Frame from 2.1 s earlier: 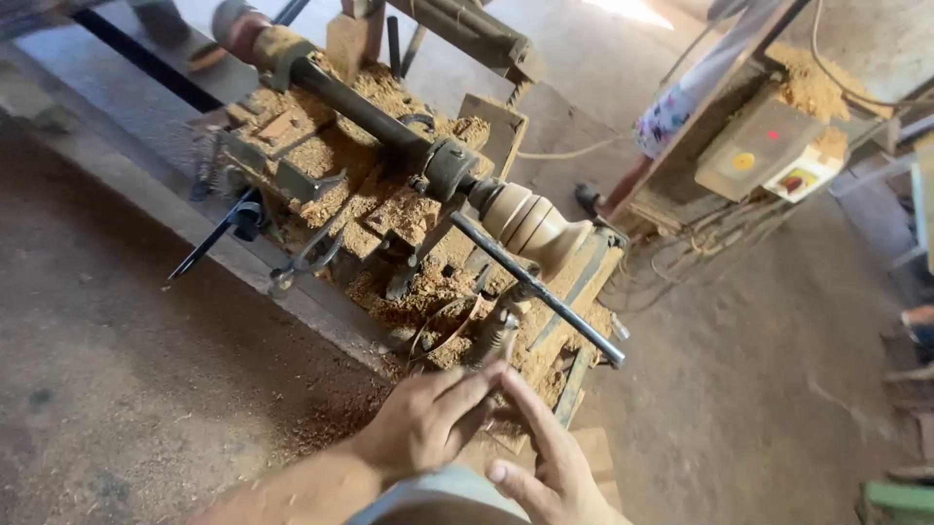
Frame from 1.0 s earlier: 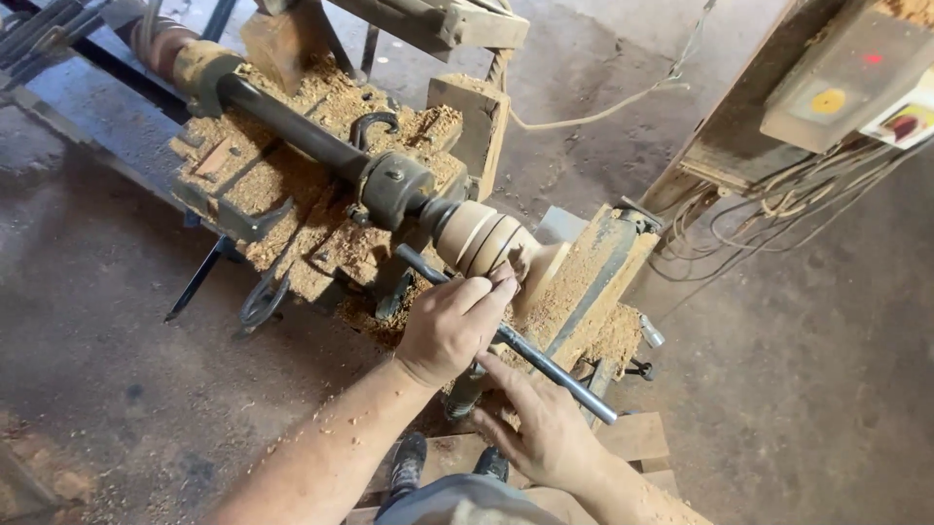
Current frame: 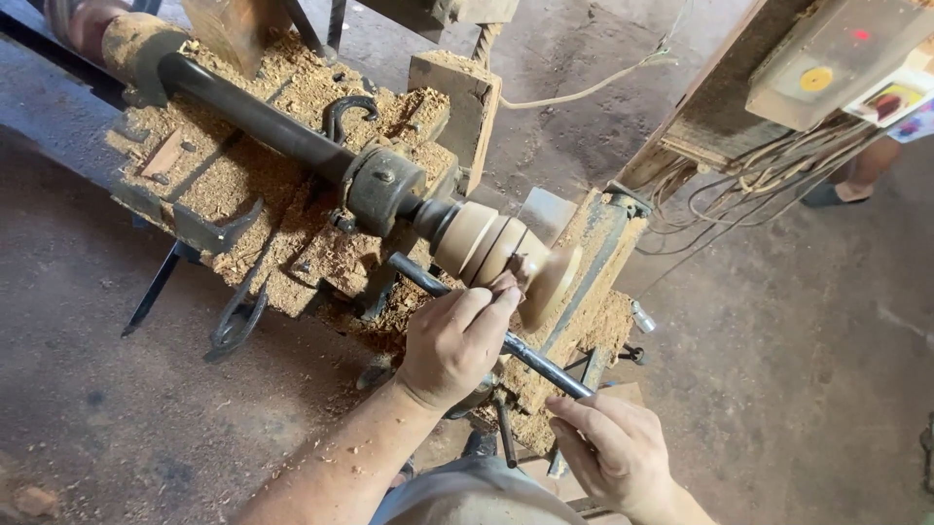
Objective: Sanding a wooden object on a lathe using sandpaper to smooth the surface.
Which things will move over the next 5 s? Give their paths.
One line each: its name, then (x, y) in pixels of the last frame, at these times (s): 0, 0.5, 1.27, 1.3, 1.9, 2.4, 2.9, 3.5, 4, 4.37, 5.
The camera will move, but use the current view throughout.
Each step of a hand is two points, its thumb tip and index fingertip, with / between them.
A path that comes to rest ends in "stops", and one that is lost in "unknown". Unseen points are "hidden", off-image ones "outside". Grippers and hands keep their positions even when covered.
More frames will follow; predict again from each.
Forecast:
brown sandpaper strip: (514, 274) (533, 279) (489, 264) (488, 264) (459, 254) (457, 253) (455, 270) (464, 267) (505, 277) (513, 282) (511, 288)
left hand: (514, 290)/(516, 288) (518, 300)/(532, 292) (494, 288)/(497, 282) (492, 287)/(495, 282) (456, 275)/(456, 259) (456, 275)/(456, 262) (451, 288)/(464, 283) (478, 286)/(475, 285) (510, 299)/(514, 291) (511, 302)/(518, 293) (504, 307)/(516, 301)
right hand: (558, 420)/(553, 400) (554, 419)/(557, 404) (551, 417)/(549, 404) (551, 417)/(549, 404) (539, 412)/(542, 407) stops

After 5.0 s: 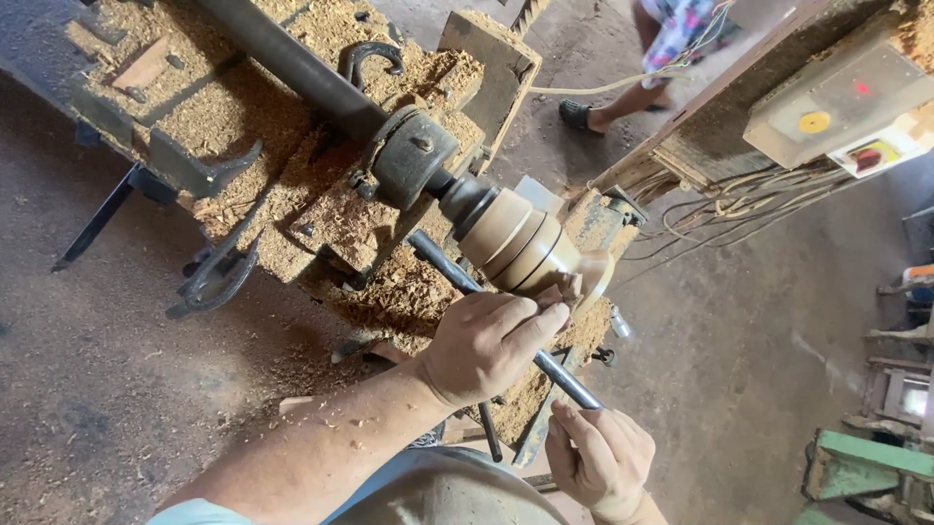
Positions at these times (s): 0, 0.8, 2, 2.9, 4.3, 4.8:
left hand: (550, 312)/(566, 308) (551, 299)/(564, 295) (569, 303)/(571, 301) (566, 308)/(584, 302) (563, 312)/(571, 302) (564, 318)/(572, 310)
right hand: (558, 416)/(558, 413) (567, 421)/(566, 411) (579, 426)/(589, 426) (581, 433)/(591, 427) (570, 432)/(576, 418) (558, 429)/(560, 420)

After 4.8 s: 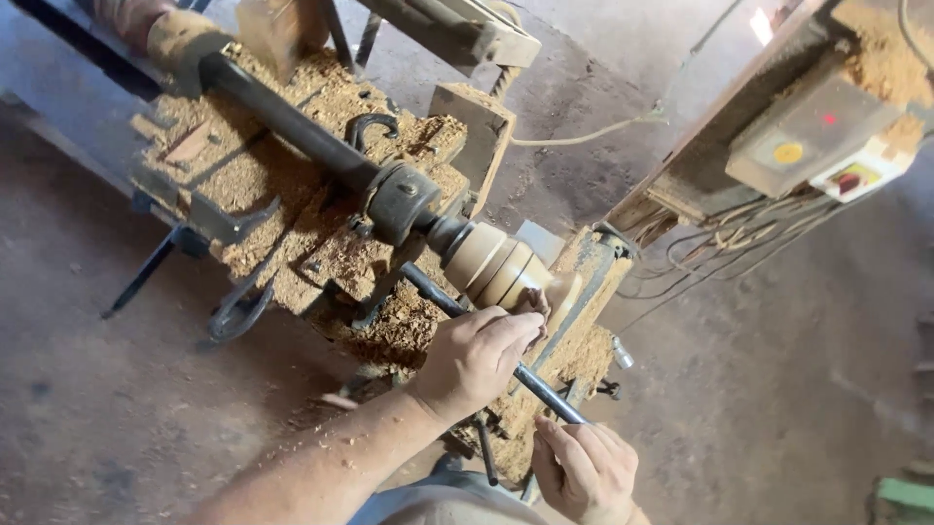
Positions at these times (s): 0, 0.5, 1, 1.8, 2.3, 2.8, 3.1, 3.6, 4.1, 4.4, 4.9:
brown sandpaper strip: (534, 306) (510, 293) (473, 281) (476, 268) (503, 288) (526, 295) (539, 301) (550, 315) (552, 314) (553, 308) (534, 296)
left hand: (532, 325)/(538, 317) (516, 311)/(518, 309) (484, 298)/(484, 302) (488, 287)/(486, 277) (513, 304)/(514, 300) (520, 306)/(537, 307) (534, 321)/(546, 314) (550, 339)/(550, 326) (557, 340)/(554, 328) (552, 332)/(552, 321) (538, 317)/(539, 309)
right hand: (539, 433)/(540, 425) (538, 424)/(536, 418) (539, 424)/(534, 417) (542, 427)/(538, 420) (546, 429)/(547, 415) (551, 430)/(554, 416) (547, 428)/(556, 424) (553, 428)/(560, 424) (552, 429)/(559, 419) stops

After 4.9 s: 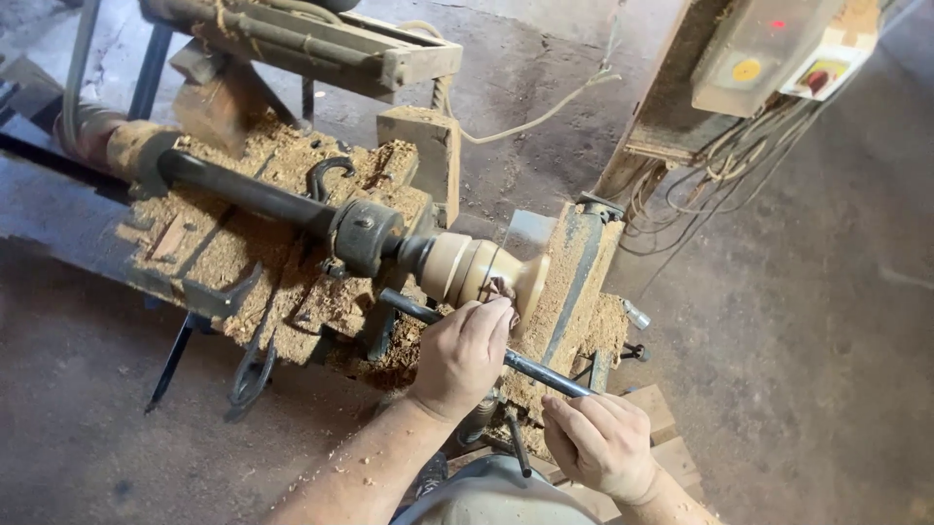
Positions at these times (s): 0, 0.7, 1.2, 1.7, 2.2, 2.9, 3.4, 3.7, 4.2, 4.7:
brown sandpaper strip: (499, 292) (494, 410) (624, 524) (805, 502) (794, 440) (648, 244) (581, 282) (616, 360) (564, 318) (547, 287)
left hand: (508, 310)/(507, 302) (486, 394)/(500, 395) (622, 524)/(599, 514) outside/(783, 513) outside (746, 443)/(722, 402) (693, 427)/(657, 382) (646, 367)/(600, 349) (671, 341)/(661, 314) (646, 324)/(568, 291)
right hand: (548, 415)/(549, 400) (536, 409)/(539, 403) outside/(595, 488) (771, 514)/(777, 476) (777, 412)/(796, 393) (660, 242)/(643, 232) (593, 280)/(585, 269) (622, 360)/(610, 350) (592, 315)/(591, 330) (552, 294)/(554, 317)

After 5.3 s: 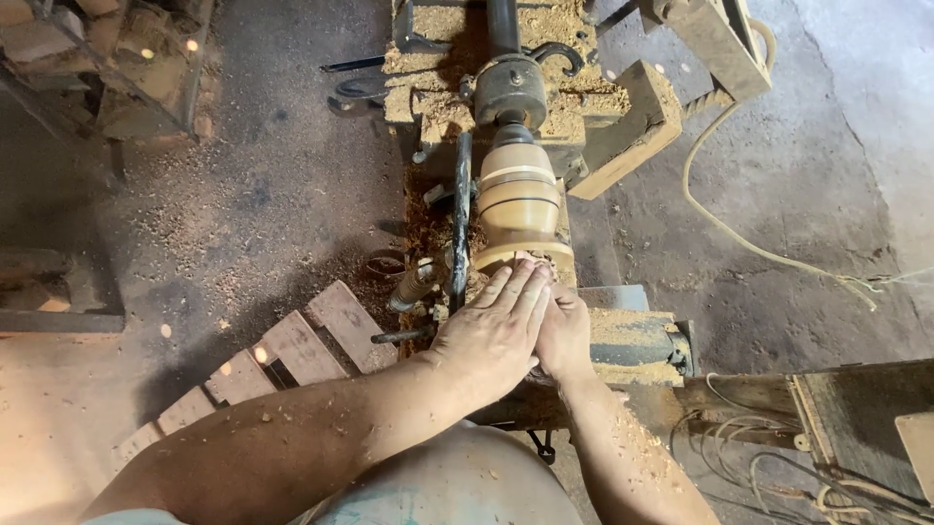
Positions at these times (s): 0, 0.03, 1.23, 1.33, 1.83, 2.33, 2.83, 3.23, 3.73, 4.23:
brown sandpaper strip: (531, 264) (531, 264) (540, 263) (541, 261) (534, 263) (536, 266) (535, 263) (537, 264) (521, 290) (514, 268)
left hand: (532, 363)/(542, 290) (532, 361)/(542, 289) (535, 347)/(541, 276) (533, 345)/(542, 278) (529, 345)/(545, 293) (535, 349)/(552, 294) (537, 344)/(551, 290) (541, 341)/(549, 283) (525, 352)/(531, 314) (530, 364)/(549, 317)
right hand: (538, 281)/(518, 301) (538, 281)/(519, 301) (537, 269)/(523, 301) (536, 269)/(522, 302) (554, 280)/(542, 313) (555, 289)/(539, 321) (551, 285)/(534, 314) (547, 282)/(529, 306) (537, 338)/(565, 295) (522, 324)/(521, 291)

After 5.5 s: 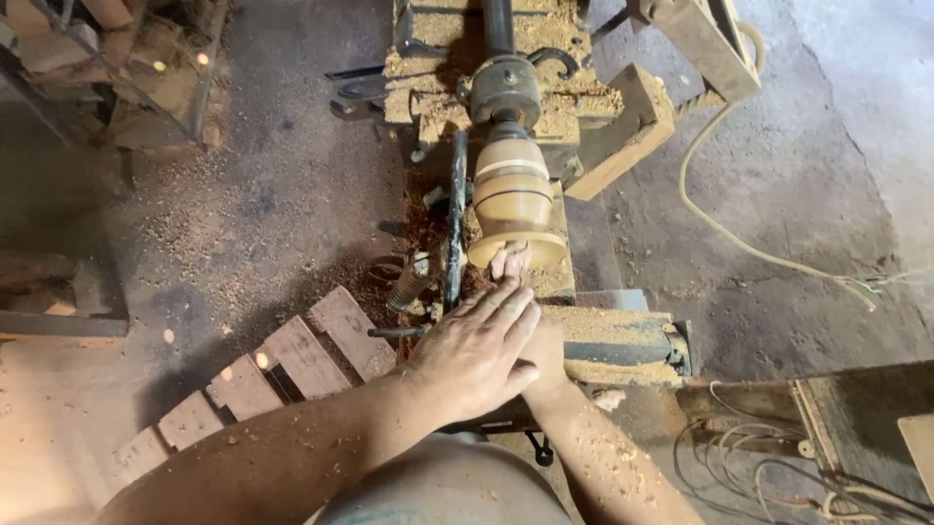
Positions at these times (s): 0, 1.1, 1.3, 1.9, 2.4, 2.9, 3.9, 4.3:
left hand: (536, 375)/(533, 308) (533, 369)/(533, 305) (535, 367)/(534, 311) (532, 362)/(536, 303) (532, 366)/(535, 292) (533, 371)/(535, 296) (537, 365)/(536, 286) (544, 378)/(539, 295)

